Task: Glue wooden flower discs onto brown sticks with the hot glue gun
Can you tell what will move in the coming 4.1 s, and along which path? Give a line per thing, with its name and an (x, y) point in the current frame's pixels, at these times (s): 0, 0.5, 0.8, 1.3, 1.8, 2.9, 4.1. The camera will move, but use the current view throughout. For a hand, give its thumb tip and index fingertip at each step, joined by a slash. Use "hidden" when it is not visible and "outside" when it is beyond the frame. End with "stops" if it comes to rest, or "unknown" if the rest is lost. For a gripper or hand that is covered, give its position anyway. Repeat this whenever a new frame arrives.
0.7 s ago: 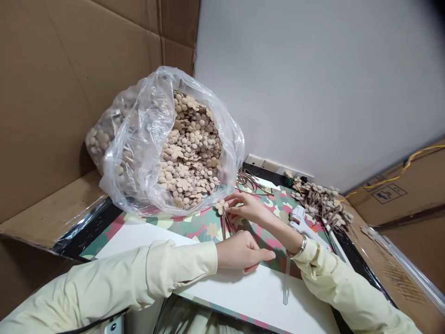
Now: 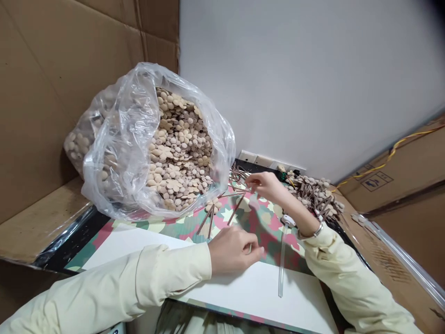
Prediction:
white hot glue gun: (289, 220) (289, 220) (289, 220) (300, 216) (306, 213) (302, 220) (305, 221)
wooden flower disc: hidden hidden hidden (208, 169) (251, 199) (254, 204) (255, 206)
left hand: (262, 251)/(252, 262) (205, 175)/(204, 173) (210, 183)/(209, 180) (210, 175)/(207, 164) (250, 200)/(246, 211) (259, 211)/(254, 215) (255, 206)/(255, 213)
right hand: (257, 189)/(246, 188) (319, 212)/(317, 218) (308, 230)/(300, 215) (307, 225)/(305, 223) (298, 225)/(294, 222) (295, 233)/(307, 256) (299, 232)/(305, 250)

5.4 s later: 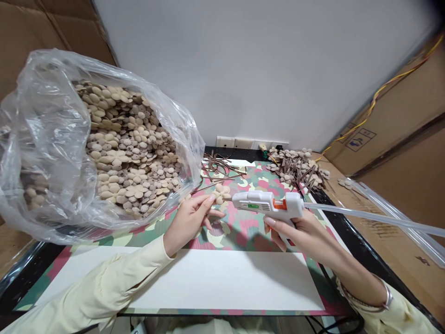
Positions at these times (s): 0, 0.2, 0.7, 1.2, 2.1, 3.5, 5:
wooden flower disc: (222, 194) (222, 193) (219, 192) (221, 195) (222, 196) (221, 195) (210, 185)
left hand: (218, 198)/(223, 203) (218, 197)/(224, 202) (216, 194)/(220, 200) (217, 197)/(222, 205) (217, 198)/(224, 205) (217, 196)/(222, 204) (205, 187)/(212, 194)
right hand: (267, 218)/(281, 243) (267, 219)/(281, 243) (268, 219)/(283, 243) (266, 219)/(282, 243) (267, 220)/(279, 243) (270, 216)/(279, 238) (274, 212)/(281, 215)

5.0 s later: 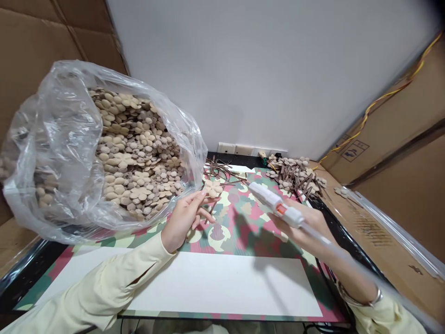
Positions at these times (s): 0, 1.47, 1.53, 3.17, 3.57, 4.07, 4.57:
white hot glue gun: (278, 205) (264, 212) stops
wooden flower disc: (213, 189) (219, 199) (217, 201) (195, 185) (197, 183) (207, 195) (228, 215)
pair of thin brown sticks: hidden hidden hidden hidden hidden (238, 184) (242, 217)
left hand: (209, 191)/(214, 198) (214, 196)/(219, 207) (214, 195)/(218, 205) (193, 176)/(185, 190) (195, 177)/(194, 185) (206, 188)/(210, 197) (227, 206)/(229, 218)
right hand: (274, 217)/(281, 220) (227, 193)/(225, 198) (225, 194)/(223, 200) (234, 194)/(235, 193) (237, 179)/(240, 181) (252, 186)/(248, 187) (248, 216)/(243, 218)

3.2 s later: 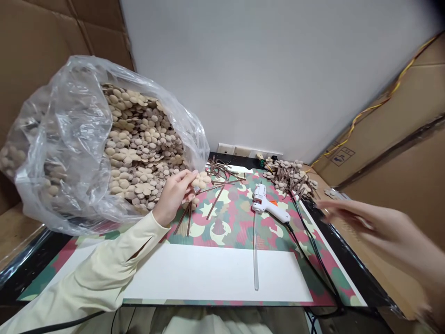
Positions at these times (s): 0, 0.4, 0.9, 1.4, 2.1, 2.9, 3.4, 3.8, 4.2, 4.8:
wooden flower disc: (202, 181) (203, 179) (215, 190) (233, 209) (234, 200) (237, 206) (240, 211) (241, 215) stops
pair of thin brown sticks: hidden hidden (241, 181) (244, 211) (233, 217) (231, 220) (231, 224) (234, 222) stops
left hand: (200, 172)/(193, 185) (202, 173)/(200, 181) (214, 183)/(216, 192) (233, 201)/(233, 212) (234, 197)/(240, 203) (235, 198)/(240, 207) (240, 204)/(241, 214) (241, 207)/(240, 218) (241, 210)/(241, 221) (241, 212)/(240, 222)
right hand: (236, 192)/(236, 190) (237, 178)/(241, 181) (254, 183)/(250, 185) (251, 211)/(246, 213) (243, 208)/(236, 214) (242, 200)/(235, 198) (243, 199)/(236, 197) (245, 195)/(245, 207) stops

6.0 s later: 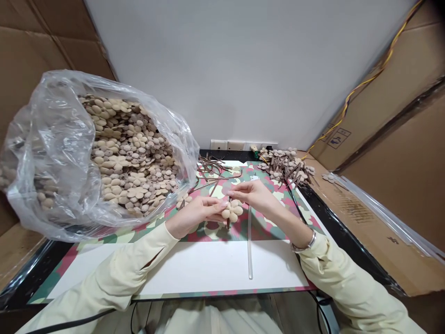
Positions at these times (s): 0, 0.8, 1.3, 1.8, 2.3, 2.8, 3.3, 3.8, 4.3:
wooden flower disc: (232, 210) (233, 214) (233, 215) (235, 219) (238, 224) (238, 222) (236, 224) (226, 201) (211, 195)
pair of thin brown sticks: (229, 219) (226, 222) (222, 226) (223, 228) (227, 220) (227, 226) (229, 230) (226, 212) (235, 201)
left hand: (229, 203)/(233, 213) (230, 209)/(231, 220) (231, 211)/(232, 222) (231, 215)/(238, 227) (235, 219)/(240, 231) (234, 218)/(238, 229) (232, 218)/(234, 230) (220, 200)/(225, 206) (209, 190)/(207, 194)
right hand: (229, 193)/(229, 200) (228, 199)/(229, 198) (230, 201)/(230, 201) (229, 205)/(229, 205) (228, 204)/(230, 204) (228, 208)/(228, 205) (228, 207)/(225, 203) (228, 216)/(220, 213) (242, 213)/(241, 216)

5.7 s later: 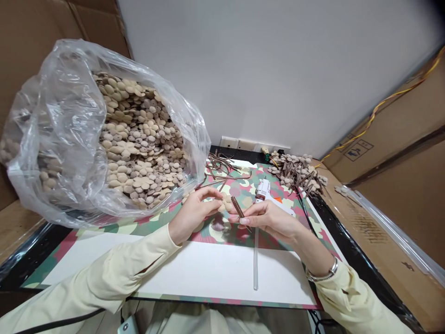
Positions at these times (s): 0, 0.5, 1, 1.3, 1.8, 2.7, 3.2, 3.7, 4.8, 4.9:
pair of thin brown sticks: (238, 208) (235, 214) (236, 215) (240, 217) (239, 220) (245, 211) (244, 210) (242, 208) (211, 223) (211, 225)
left hand: (227, 202)/(227, 199) (227, 201)/(230, 201) (233, 205)/(230, 202) (233, 206)/(230, 204) (231, 210)/(232, 208) (231, 204)/(229, 202) (230, 200)/(231, 200) (227, 200)/(227, 197) (225, 189)/(240, 199) (226, 193)/(240, 199)
right hand: (243, 223)/(239, 223) (243, 227)/(241, 231) (243, 225)/(240, 230) (248, 218)/(247, 226) (252, 216)/(249, 225) (245, 221)/(245, 229) (243, 223)/(237, 224) (244, 221)/(239, 222) (235, 215)/(226, 215) (238, 211)/(230, 212)

